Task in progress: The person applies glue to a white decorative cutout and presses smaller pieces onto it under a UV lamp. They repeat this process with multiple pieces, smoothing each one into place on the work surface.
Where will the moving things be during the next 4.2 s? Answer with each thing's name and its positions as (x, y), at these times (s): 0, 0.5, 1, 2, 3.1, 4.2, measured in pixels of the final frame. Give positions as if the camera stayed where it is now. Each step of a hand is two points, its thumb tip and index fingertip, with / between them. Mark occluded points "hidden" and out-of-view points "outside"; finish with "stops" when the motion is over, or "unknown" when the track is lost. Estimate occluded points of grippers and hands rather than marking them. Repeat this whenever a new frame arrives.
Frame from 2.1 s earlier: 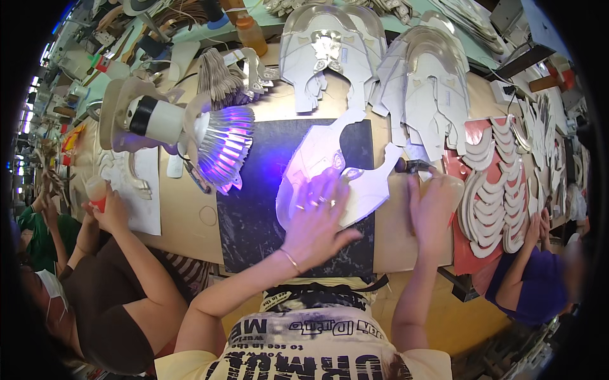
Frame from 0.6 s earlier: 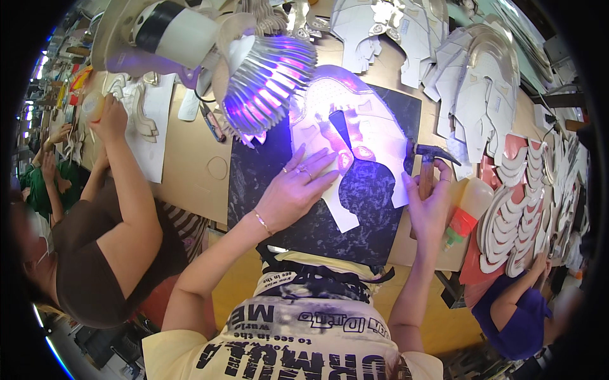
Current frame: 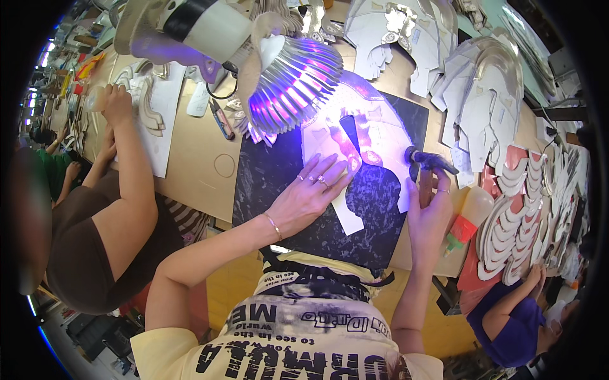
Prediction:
white shoe upper with metallic trim: (360, 138) (362, 139) (361, 136) (350, 147) (367, 148) (375, 168)
wooden-handled hammer: (426, 180) (380, 169) (395, 170) (387, 116) (430, 142) (436, 182)
left hand: (324, 196)/(352, 172) (326, 195)/(353, 170) (333, 196)/(356, 172) (326, 181)/(327, 153) (336, 172)/(343, 138) (359, 193)/(361, 149)
right hand: (412, 180)/(432, 167) (376, 185)/(378, 156) (384, 185)/(389, 163) (370, 140)/(368, 108) (415, 155)/(424, 132) (438, 168)/(444, 163)

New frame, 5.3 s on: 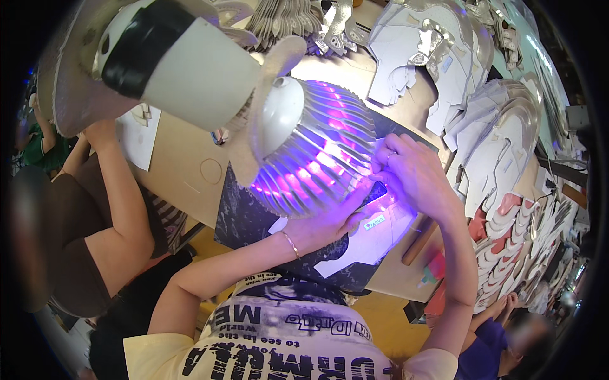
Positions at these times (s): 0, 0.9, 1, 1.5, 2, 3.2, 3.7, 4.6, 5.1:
white shoe upper with metallic trim: (376, 214) (375, 174) (371, 177) (372, 161) (394, 160) (432, 51) stops
white shoe upper cutout: (500, 147) (500, 147) (500, 147) (500, 147) (500, 147) (492, 146) (494, 156) (360, 200) (368, 197)
glue bottle with red band: (438, 264) (438, 264) (438, 264) (438, 264) (438, 264) (438, 264) (438, 264) (452, 240) (463, 244)
left hand: (361, 213)/(366, 180) (356, 202)/(366, 168) (348, 198)/(357, 169) (346, 167)/(352, 141) (342, 165)/(328, 131) (342, 194)/(350, 166) (339, 190)/(349, 165) (284, 162)/(278, 147) (329, 168)/(323, 163)
right hand: (379, 176)/(383, 168) (380, 151)/(392, 126) (394, 163)/(403, 140) (365, 177)/(372, 160) (435, 190)/(442, 185) (501, 146)/(522, 151) (511, 151)/(521, 149) (462, 219)/(484, 214) (454, 241)/(463, 239)

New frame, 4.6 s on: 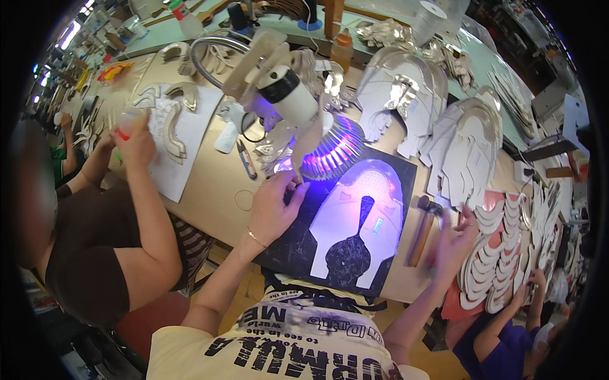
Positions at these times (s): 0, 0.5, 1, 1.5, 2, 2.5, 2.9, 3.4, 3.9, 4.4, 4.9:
glue bottle with red band: (447, 237) (461, 245) (431, 183) (417, 180) (405, 182) (401, 208) (396, 223) (429, 194) (404, 179) (398, 191) (395, 190)
left hand: (305, 188)/(300, 178) (337, 194)/(333, 191) (333, 206)/(324, 197) (333, 206)/(326, 198) (334, 207)/(326, 197) (337, 205)/(328, 196) (335, 205)/(328, 196) (335, 206)/(328, 195) (335, 219)/(334, 203) (293, 363)/(303, 358) (334, 236)/(344, 230)
right hand: (449, 216)/(467, 207) (450, 241)/(459, 241) (404, 180)/(419, 175) (392, 176)/(407, 173) (379, 180)/(394, 174) (374, 207)/(388, 198) (367, 222)/(381, 213) (408, 184)/(421, 182) (380, 173)/(394, 168) (371, 185)/(386, 182) (370, 190)/(383, 182)

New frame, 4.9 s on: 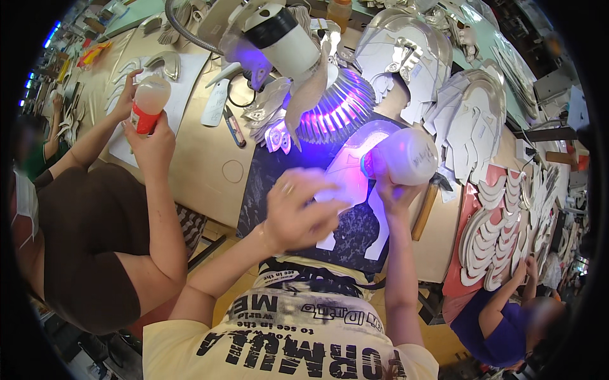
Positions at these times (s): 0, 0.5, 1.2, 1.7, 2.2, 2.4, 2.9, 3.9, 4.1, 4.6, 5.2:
glue bottle with red band: (402, 158) (402, 168) (393, 193) (428, 150) (434, 146) (437, 145) (428, 143) (432, 163) (429, 165) (421, 176) (417, 201)
left hand: (336, 209)/(348, 202) (349, 206)/(344, 158) (336, 181)/(334, 149) stops
right hand: (372, 157)/(387, 149) (374, 168)/(385, 161) (365, 193)/(382, 179) (398, 142)/(417, 140) (409, 139)/(421, 137) (414, 136)/(425, 138) (399, 139)/(416, 135) (403, 156)/(417, 153) (400, 159)/(416, 155) (390, 172)/(406, 164) (385, 197)/(407, 185)

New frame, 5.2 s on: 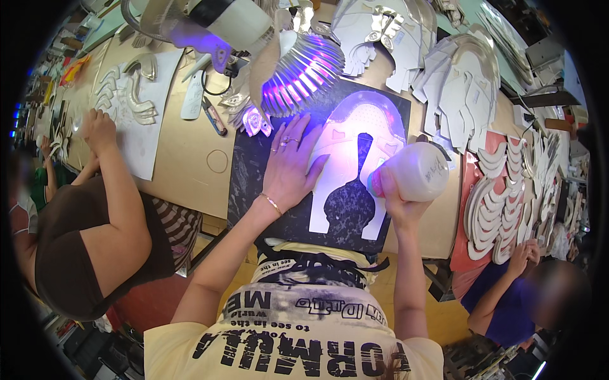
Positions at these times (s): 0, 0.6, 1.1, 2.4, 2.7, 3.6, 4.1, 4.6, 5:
white shoe upper cutout: (362, 152) (362, 152) (362, 152) (362, 152) (362, 152) (362, 152) (360, 153) (336, 166) (342, 163)
glue bottle with red band: (413, 173) (420, 127) (442, 144) (400, 103) (395, 110) (462, 187) stops
U-shaped metallic eyelet trim: hidden hidden hidden hidden hidden hidden (222, 122) (366, 269) (377, 257)
right hand: (378, 171)/(400, 157) (388, 125)/(405, 119) (417, 133)/(427, 131) (362, 104)/(381, 96) (359, 112)/(378, 102) (442, 177)/(457, 168) (392, 159)/(402, 149) (372, 170)/(376, 157) (393, 239)/(388, 198)

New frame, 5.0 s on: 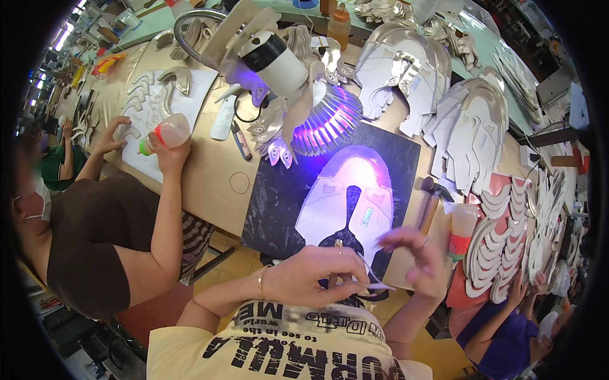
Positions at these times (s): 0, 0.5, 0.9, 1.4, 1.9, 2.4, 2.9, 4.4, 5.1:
U-shaped metallic eyelet trim: (375, 283) (351, 216) (355, 195) (357, 192) (356, 192) (352, 194) (366, 195) (361, 198) (360, 200)
left hand: (354, 286)/(360, 279) (340, 218)/(337, 213) (345, 201)/(342, 191) (341, 201)/(341, 194) (343, 200)/(342, 194) (343, 200)/(342, 192) (344, 201)/(347, 183) (343, 210)/(346, 197) (342, 214)/(345, 200)
right hand: (391, 268)/(390, 232) (365, 220)/(367, 210) (368, 193)/(372, 192) (363, 192)/(373, 191) (362, 195)/(369, 189) (362, 207)/(355, 190) (390, 197)/(402, 191) (372, 214)/(367, 190) (370, 214)/(364, 189)

